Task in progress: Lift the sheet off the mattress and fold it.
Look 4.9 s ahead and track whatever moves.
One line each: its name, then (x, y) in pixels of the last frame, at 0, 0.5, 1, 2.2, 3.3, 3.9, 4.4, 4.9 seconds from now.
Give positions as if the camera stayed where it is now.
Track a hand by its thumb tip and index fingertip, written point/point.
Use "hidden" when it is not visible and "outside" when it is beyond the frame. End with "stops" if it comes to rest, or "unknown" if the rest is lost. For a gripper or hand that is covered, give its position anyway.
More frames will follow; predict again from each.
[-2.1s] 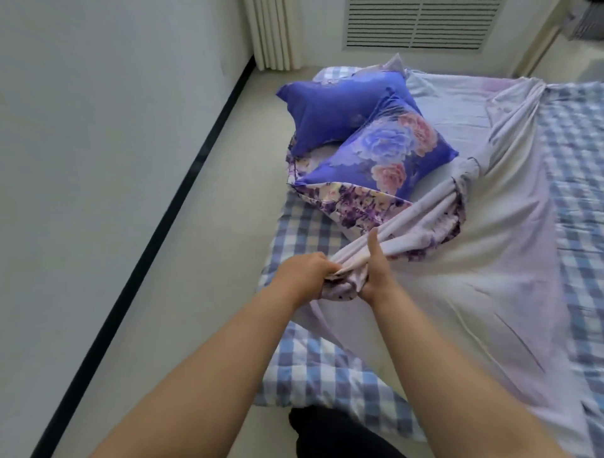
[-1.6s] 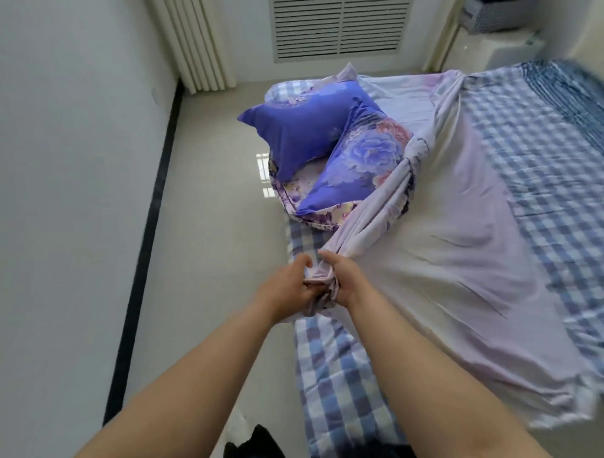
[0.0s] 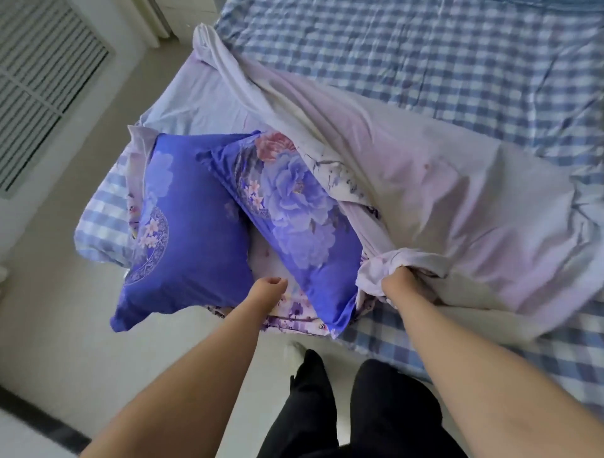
lilac floral sheet: (396, 184) (370, 158) (371, 154) (156, 150) (278, 130) (162, 105) stops
blue floral pillow: (297, 217) (297, 217) (293, 206) (140, 58) (484, 163) stops
blue floral pillow: (184, 227) (184, 227) (184, 227) (184, 227) (184, 227) (195, 227) (187, 220) (295, 184)
left hand: (284, 282)/(285, 289) (292, 239)/(282, 256) (299, 205)/(296, 233) (32, 6)/(19, 30) (311, 192)/(307, 189) (158, 187)/(151, 210) (133, 188)/(141, 199) (231, 153)/(238, 169)
right hand: (384, 282)/(387, 282) (358, 254)/(401, 259) (380, 253)/(404, 243) (195, 182)/(200, 194) (370, 229)/(378, 233) (210, 202)/(222, 207) (210, 194)/(209, 204) (329, 142)/(335, 162)

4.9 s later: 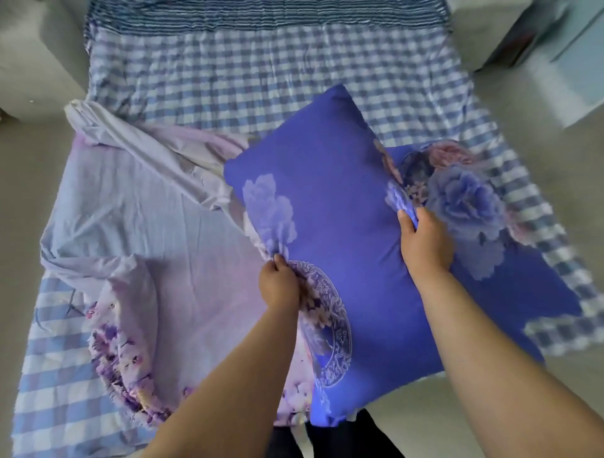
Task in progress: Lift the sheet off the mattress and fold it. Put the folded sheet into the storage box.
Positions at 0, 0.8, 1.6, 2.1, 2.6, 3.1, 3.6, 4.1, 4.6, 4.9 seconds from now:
lilac floral sheet: (193, 255) (269, 251) (157, 287) outside outside outside outside outside outside outside
blue floral pillow: (344, 255) (455, 246) (416, 249) stops
left hand: (273, 257)/(284, 269) (329, 320)/(322, 339) (188, 319)/(184, 325) outside outside outside outside outside outside outside
right hand: (406, 210)/(415, 226) (386, 313)/(404, 295) unknown

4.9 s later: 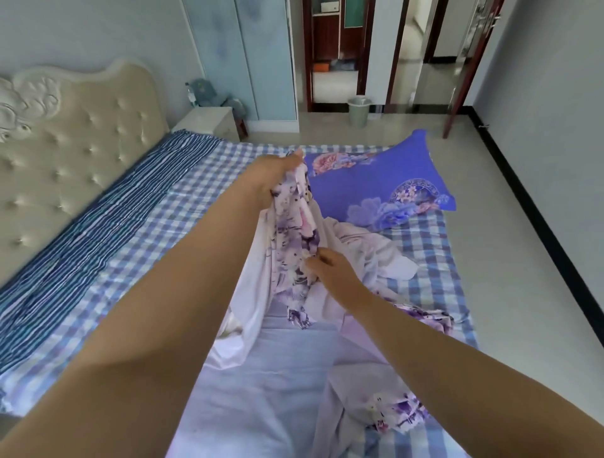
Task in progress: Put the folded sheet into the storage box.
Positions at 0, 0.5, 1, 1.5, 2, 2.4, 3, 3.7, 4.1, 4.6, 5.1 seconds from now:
lilac floral sheet: (307, 302) (284, 295) (242, 309) (246, 307) (289, 309) (320, 314) (339, 314) (326, 331) (317, 338) (259, 402) (250, 410)
left hand: (308, 147)/(298, 171) (279, 150)/(272, 134) (252, 200)/(252, 212) (250, 189)/(242, 178) (275, 310)/(268, 323) (303, 327)/(305, 336) (333, 384)/(333, 357) (299, 396)/(287, 393) (293, 372)/(299, 372) (280, 409)/(291, 410) (241, 374)/(261, 371)
right hand: (307, 262)/(316, 268) (313, 232)/(312, 252) (252, 228)/(260, 236) (286, 274)/(289, 282) (304, 286)/(298, 287) (318, 366)/(321, 372) (352, 358)/(351, 356) (377, 403)/(376, 403) (345, 403)/(355, 382) (297, 428)/(284, 412) (325, 403)/(313, 412)

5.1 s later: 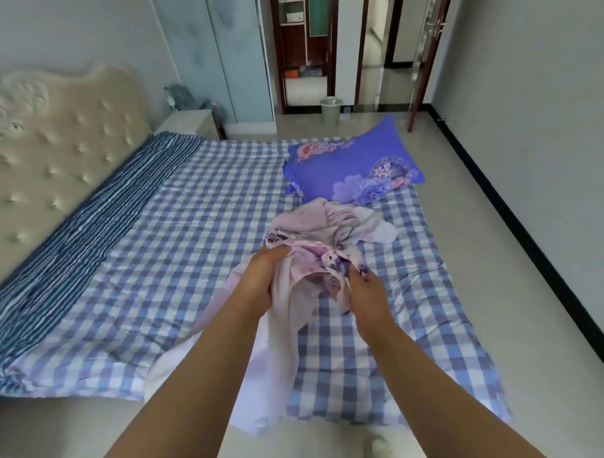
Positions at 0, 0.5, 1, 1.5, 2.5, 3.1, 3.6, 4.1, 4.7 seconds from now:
lilac floral sheet: (297, 274) (327, 280) (348, 290) (356, 289) (376, 292) (378, 294) (378, 303) (372, 336) (289, 433)
left hand: (290, 247)/(303, 247) (272, 216)/(282, 231) (288, 198)/(291, 231) (304, 204)/(317, 211) (323, 210)/(336, 215) (333, 212)/(344, 211) (339, 218)/(332, 225) (325, 262)/(304, 266) outside
right hand: (349, 264)/(342, 271) (367, 194)/(373, 187) (352, 228)/(334, 228) (348, 226)/(327, 222) (332, 204)/(356, 206) (336, 203)/(343, 210) (337, 214)/(350, 221) (317, 219)/(340, 234) (289, 301)/(321, 342)

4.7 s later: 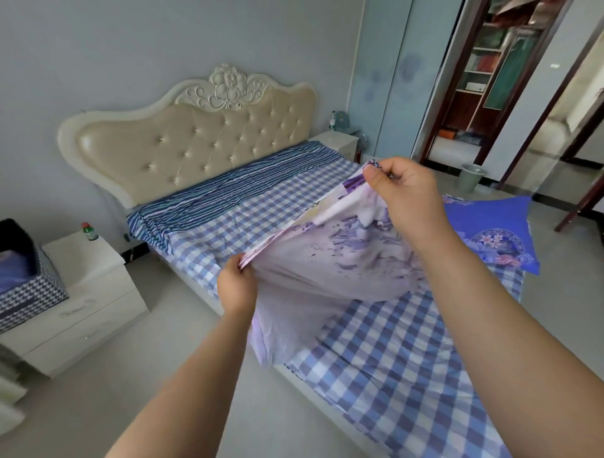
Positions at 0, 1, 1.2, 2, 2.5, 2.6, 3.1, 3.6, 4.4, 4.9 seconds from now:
lilac floral sheet: (326, 264) (249, 343) (253, 343) (305, 289) (315, 280) (320, 279) (343, 274) (369, 272) (334, 289) (350, 281)
left hand: (240, 265)/(248, 261) (195, 263)/(207, 281) (203, 264)/(209, 277) (170, 208)/(180, 225) (205, 210)/(210, 227) (222, 216)/(223, 230) (227, 220)/(229, 227) (247, 207)/(249, 214) (189, 181)/(201, 186) (178, 177)/(193, 179)
right hand: (364, 165)/(368, 183) (188, 256)/(186, 264) (195, 257)/(193, 244) (250, 297)/(256, 294) (240, 269)/(226, 285) (241, 245)/(226, 267) (240, 243)/(240, 252) (265, 251)/(278, 264) (309, 255)/(306, 262) (295, 305)/(288, 303)

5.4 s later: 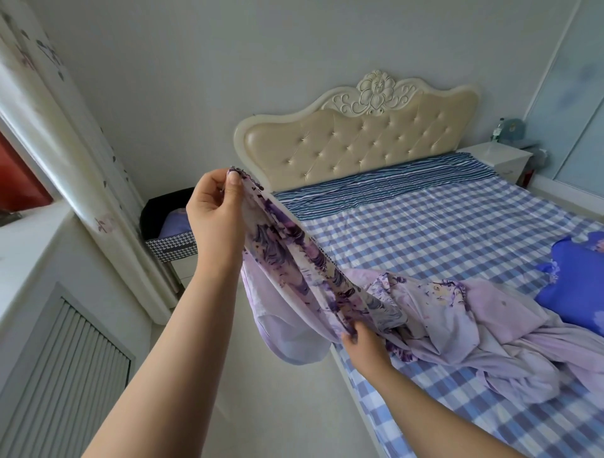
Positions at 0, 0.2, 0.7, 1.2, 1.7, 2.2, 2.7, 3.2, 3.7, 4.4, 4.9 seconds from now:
lilac floral sheet: (387, 312) (389, 308) (389, 308) (389, 304) (382, 296) (363, 304) (222, 282) (123, 306) (210, 279) (259, 299) (282, 313)
left hand: (232, 173)/(240, 178) (226, 176)/(234, 181) (210, 180)/(218, 183) (214, 177)/(223, 181) (200, 182)/(210, 186) (167, 206)/(177, 210) outside outside (12, 187)/(28, 195) (132, 219)/(139, 220) (276, 226)/(258, 235)
right hand: (343, 332)/(347, 333) (360, 333)/(366, 340) (367, 338)/(370, 348) (372, 324)/(371, 328) (366, 313)/(365, 314) (401, 267)/(395, 270) (242, 203)/(245, 216) (40, 176)/(36, 189) (267, 142)/(271, 150) (300, 216)/(309, 224) (271, 215)/(271, 231)

